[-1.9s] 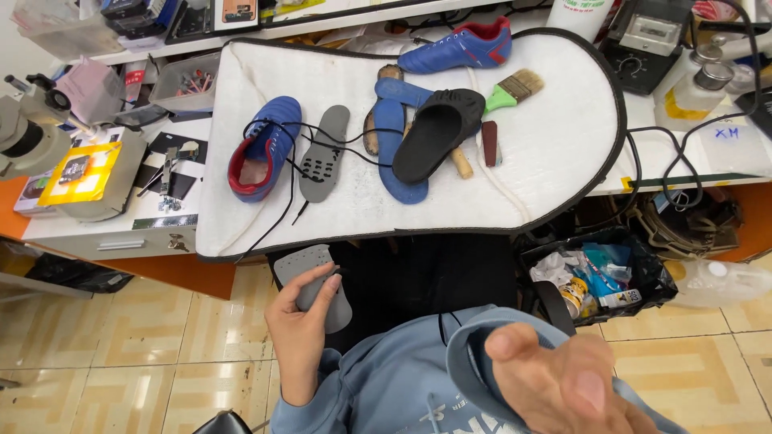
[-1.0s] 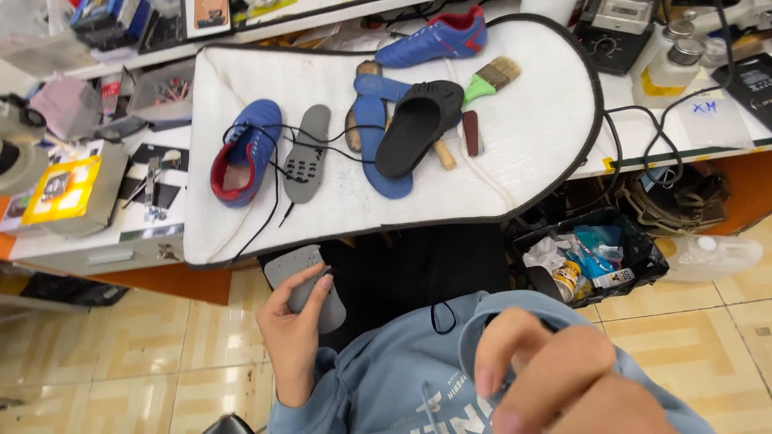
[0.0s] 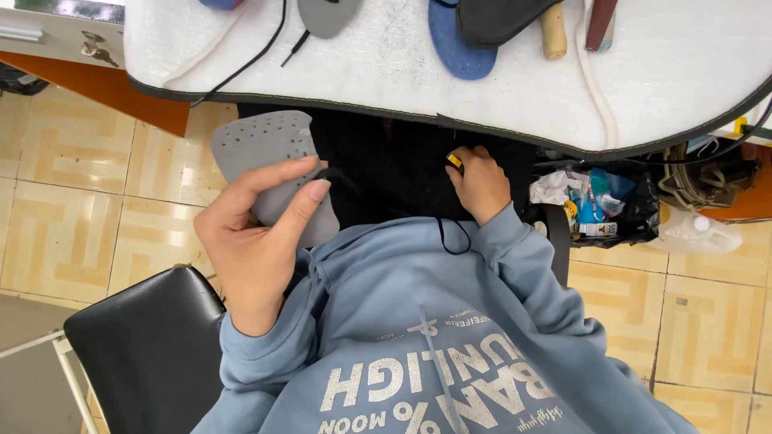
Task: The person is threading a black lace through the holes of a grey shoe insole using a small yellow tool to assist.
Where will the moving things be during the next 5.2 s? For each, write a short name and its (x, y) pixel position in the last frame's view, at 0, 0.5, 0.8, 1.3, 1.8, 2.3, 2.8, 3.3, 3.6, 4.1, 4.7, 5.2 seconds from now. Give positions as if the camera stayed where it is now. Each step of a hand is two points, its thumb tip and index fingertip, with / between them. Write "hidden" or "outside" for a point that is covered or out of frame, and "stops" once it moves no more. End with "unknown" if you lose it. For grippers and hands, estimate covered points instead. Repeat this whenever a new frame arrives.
grey perforated insole: (277, 176) (276, 192) (288, 189) hidden (488, 86) (453, 74) (492, 69) (321, 187) (319, 181) (381, 161) (371, 150) (375, 145)
black lace: (449, 231) (443, 237) (466, 294) (497, 337) (594, 185) (542, 152) (547, 159) (448, 361) (340, 287) (386, 303) (444, 189) (431, 279)
black tweezers with yellow end: (456, 162) (448, 193) (644, 291) (725, 250) (728, 287) (640, 230) (619, 204) outside (518, 250) (516, 255) (680, 150) (581, 253)
left hand: (323, 180)/(307, 162) (336, 221)/(299, 147) (330, 214)/(317, 149) unknown
right hand: (448, 168)/(452, 156) (431, 201)/(438, 197) (589, 290)/(594, 270) (600, 183)/(602, 148) (587, 227)/(615, 202) (538, 180)/(544, 167) (520, 170)/(583, 139) outside/(704, 171) (506, 233)/(457, 240) (494, 250)/(454, 226) (697, 119)/(660, 108) (577, 228)/(528, 248)

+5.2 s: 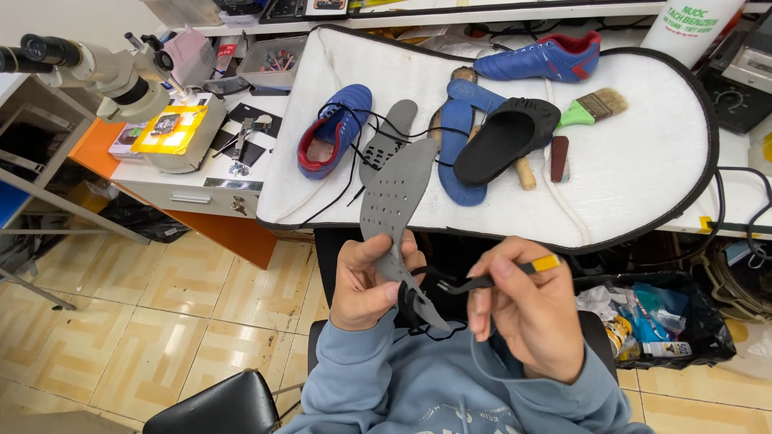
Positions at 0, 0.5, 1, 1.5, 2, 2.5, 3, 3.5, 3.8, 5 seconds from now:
grey perforated insole: (393, 231) (417, 229) (420, 230) (418, 227) (425, 232) (420, 230) (417, 232) (418, 226) (422, 227) (388, 236)
black lace: (422, 295) (435, 310) (437, 306) (437, 305) (443, 308) (435, 309) (435, 309) (434, 304) (433, 310) (413, 299)
black tweezers with yellow end: (502, 276) (499, 258) (497, 256) (519, 241) (502, 250) (498, 251) (510, 243) (495, 251) (495, 252) (470, 270)
left hand: (400, 291)/(380, 240) (427, 288)/(425, 249) (431, 283)/(431, 231) (431, 285)/(428, 234) (438, 287)/(438, 238) (434, 280)/(432, 226) (432, 289)/(429, 234) (431, 284)/(429, 228) (437, 284)/(435, 231) (398, 292)/(372, 254)
right hand: (494, 260)/(475, 277) (480, 243)/(468, 242) (480, 244)/(459, 232) (510, 227)/(495, 209) (485, 242)/(473, 223) (487, 234)/(470, 208) (496, 231)/(492, 208) (479, 237)/(466, 209) (479, 239)/(463, 213) (456, 258)/(438, 251)

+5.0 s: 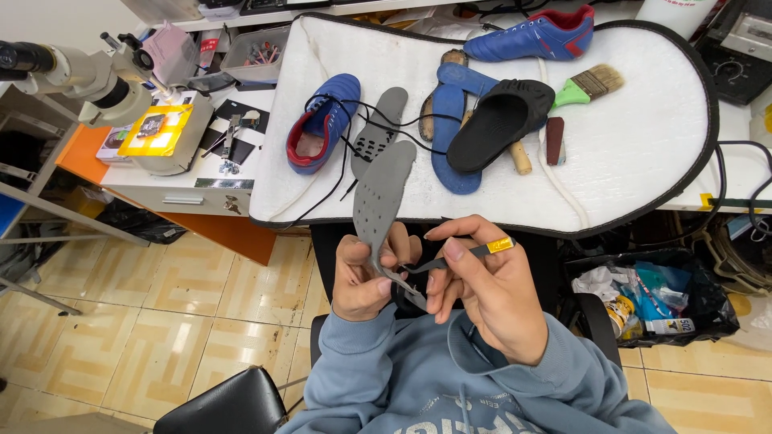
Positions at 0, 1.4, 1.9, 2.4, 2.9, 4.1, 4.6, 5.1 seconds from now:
grey perforated insole: (376, 227) (392, 227) (394, 223) (399, 225) (396, 222) (405, 222) (396, 220) (404, 224)
black lace: (405, 289) (412, 297) (453, 233) (421, 291) (446, 239) (421, 290) stops
black tweezers with yellow end: (463, 257) (469, 250) (553, 204) (476, 249) (542, 212) (481, 246) (480, 248) (506, 230)
left hand: (391, 283)/(360, 246) (398, 281)/(383, 234) (403, 280)/(386, 224) (408, 284)/(397, 228) (404, 281)/(393, 226) (412, 281)/(403, 225) (406, 277)/(394, 223) (411, 281)/(401, 229)
right hand: (447, 245)/(430, 239) (454, 235)/(437, 220) (549, 187)/(547, 171) (463, 234)/(445, 221) (537, 191)/(535, 175) (468, 230)/(456, 206) (470, 233)/(452, 212) (497, 216)/(494, 194)

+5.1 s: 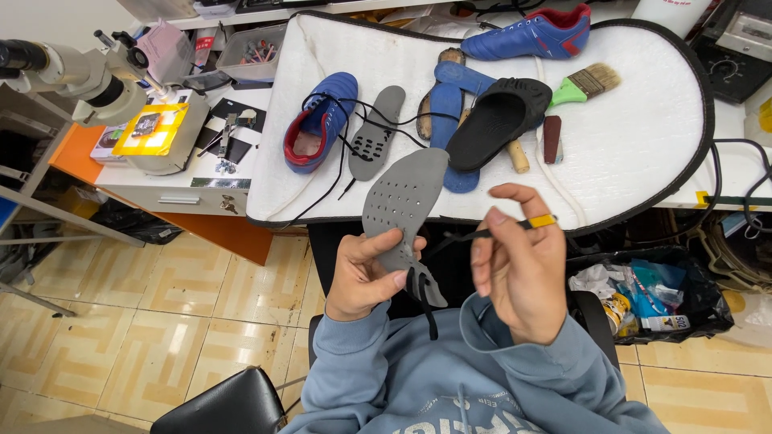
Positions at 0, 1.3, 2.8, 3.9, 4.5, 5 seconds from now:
grey perforated insole: (402, 223) (374, 232) (387, 220) (380, 228) (404, 237) (388, 230)
black lace: (422, 285) (422, 219) (382, 213) (395, 237) (406, 228) (421, 236)
black tweezers with yellow end: (504, 229) (538, 216) (491, 264) (482, 262) (485, 263) (497, 256)
left hand: (409, 281)/(399, 228) (376, 249)/(349, 198) (376, 225)/(388, 200) (376, 237)/(375, 198) (395, 243)/(397, 207) (378, 240)/(374, 201)
right hand: (495, 215)/(492, 193) (537, 200)/(532, 188) (459, 250)/(446, 250) (451, 252)/(436, 249) (448, 249)/(435, 243) (468, 245)/(453, 234)

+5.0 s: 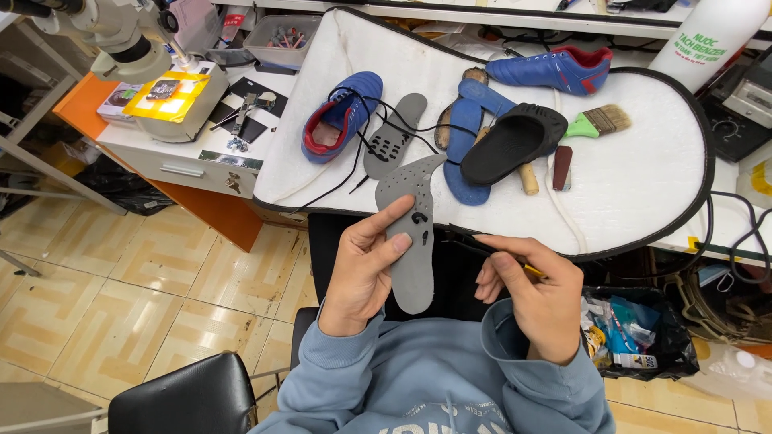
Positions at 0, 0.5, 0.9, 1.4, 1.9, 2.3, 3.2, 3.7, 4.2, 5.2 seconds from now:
grey perforated insole: (413, 229) (428, 240) (389, 237) (350, 217) (360, 229) (273, 275) (297, 239) (412, 255) (446, 280) (478, 336)
black lace: (449, 239) (446, 243) (430, 259) (379, 232) (387, 242) (315, 317) (387, 272) (467, 306) (450, 318) (456, 367)
black tweezers with yellow end: (521, 268) (509, 275) hidden hidden hidden hidden hidden (580, 303) (576, 294) hidden
left hand: (403, 237)/(403, 199) (420, 250)/(424, 210) (383, 259)/(378, 213) (340, 218)/(332, 190) (357, 240)/(346, 210) (288, 316)/(261, 261) (285, 244)/(288, 227) (407, 263)/(427, 230) (438, 265)/(479, 273) (465, 330)/(465, 362)
right hand: (494, 253)/(480, 241) (481, 256)/(463, 246) (468, 263)/(452, 260) (750, 352)/(715, 321) (608, 349)/(560, 350) (385, 290)/(375, 306) (535, 268)/(521, 270) (549, 296)/(517, 271) (551, 284)/(544, 322) (481, 316)/(462, 295)

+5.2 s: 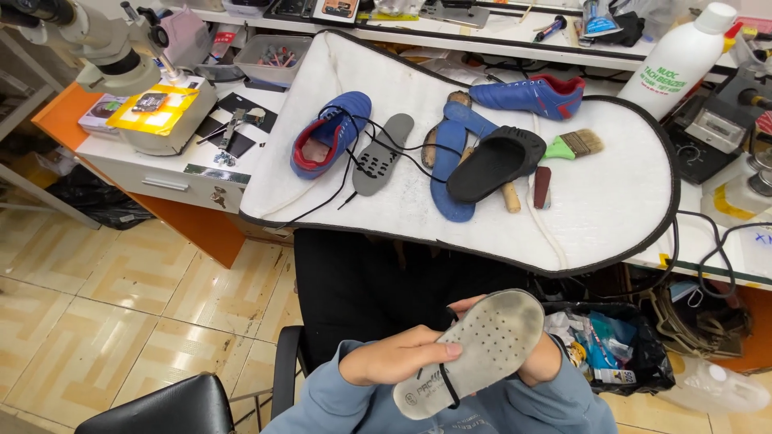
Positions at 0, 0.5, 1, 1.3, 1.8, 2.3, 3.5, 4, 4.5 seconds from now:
grey perforated insole: (473, 354) (475, 356) (489, 340) (425, 293) (417, 280) (419, 278) hidden hidden hidden
black lace: (450, 386) (446, 384) (428, 338) (421, 316) (426, 281) (427, 283) hidden hidden hidden
left hand: (460, 348)/(460, 380) (462, 355)/(479, 362) (463, 351)/(459, 366) (425, 284)/(435, 301) (418, 265)/(417, 269) (421, 266)/(418, 268) unknown

